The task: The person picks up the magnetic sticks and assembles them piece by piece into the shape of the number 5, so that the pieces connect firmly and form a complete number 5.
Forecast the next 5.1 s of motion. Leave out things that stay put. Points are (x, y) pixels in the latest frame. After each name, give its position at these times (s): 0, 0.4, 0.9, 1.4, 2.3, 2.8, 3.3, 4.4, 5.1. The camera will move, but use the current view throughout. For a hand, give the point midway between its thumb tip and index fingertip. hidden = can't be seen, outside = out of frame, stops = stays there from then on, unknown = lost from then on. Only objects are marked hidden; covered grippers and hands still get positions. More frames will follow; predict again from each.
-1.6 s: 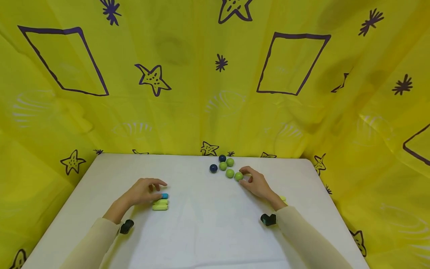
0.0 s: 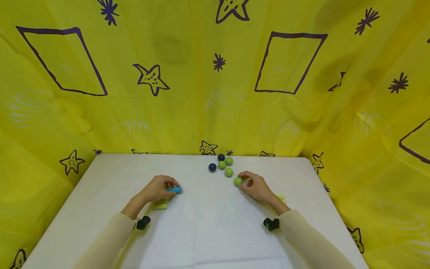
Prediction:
blue magnetic stick: (175, 190) (189, 189) (204, 187) (216, 187) (227, 186) stops
left hand: (180, 191) (194, 191) (210, 189) (222, 189) (233, 188) (233, 188) (234, 188) (219, 178) (217, 168)

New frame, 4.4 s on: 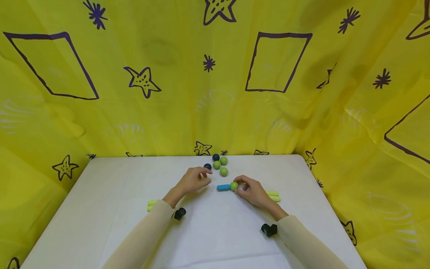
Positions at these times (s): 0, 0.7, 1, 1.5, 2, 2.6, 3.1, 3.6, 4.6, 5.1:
dark blue magnetic ball: (208, 167) (208, 167) (207, 167) (207, 167) (207, 169) (206, 174) (207, 181) (208, 183) stops
left hand: (214, 178) (211, 168) (211, 167) (212, 167) (212, 168) (211, 174) (211, 180) (212, 183) stops

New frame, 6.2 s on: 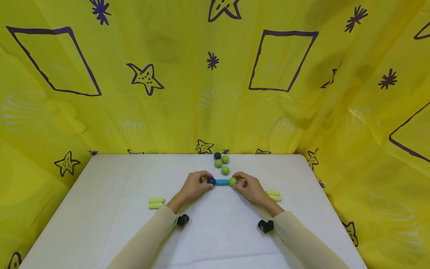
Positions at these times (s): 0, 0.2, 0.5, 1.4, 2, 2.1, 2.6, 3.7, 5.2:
lime green magnetic stick: (157, 201) (157, 201) (157, 201) (157, 199) (157, 198) (156, 196) (155, 196) (175, 187) (210, 193)
left hand: (216, 182) (216, 182) (210, 181) (173, 192) (163, 197) (162, 197) (161, 198) (179, 187) (216, 192)

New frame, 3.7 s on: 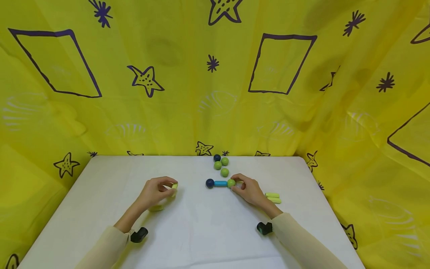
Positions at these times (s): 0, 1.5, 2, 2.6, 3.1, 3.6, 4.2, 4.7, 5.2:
lime green magnetic stick: (174, 189) (209, 194) stops
left hand: (179, 189) (215, 193) stops

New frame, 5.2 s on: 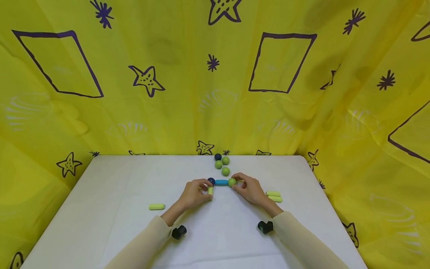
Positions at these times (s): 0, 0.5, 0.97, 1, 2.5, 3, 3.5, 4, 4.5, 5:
green magnetic ball: (226, 171) (226, 171) (226, 171) (226, 171) (225, 171) (223, 170) (214, 172) (207, 182) (207, 194) (208, 198)
left hand: (215, 192) (215, 180) (223, 171) (224, 170) (231, 171) (228, 171) (219, 173) (211, 183) (211, 195) (213, 199)

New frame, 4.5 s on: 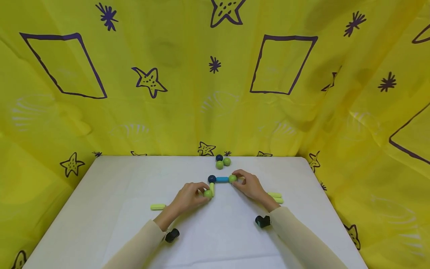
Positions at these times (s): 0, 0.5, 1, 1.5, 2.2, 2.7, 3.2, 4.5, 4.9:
right hand: (236, 179) (236, 179) (235, 177) (220, 183) (214, 190) (213, 191) (214, 189) (214, 190) (224, 188)

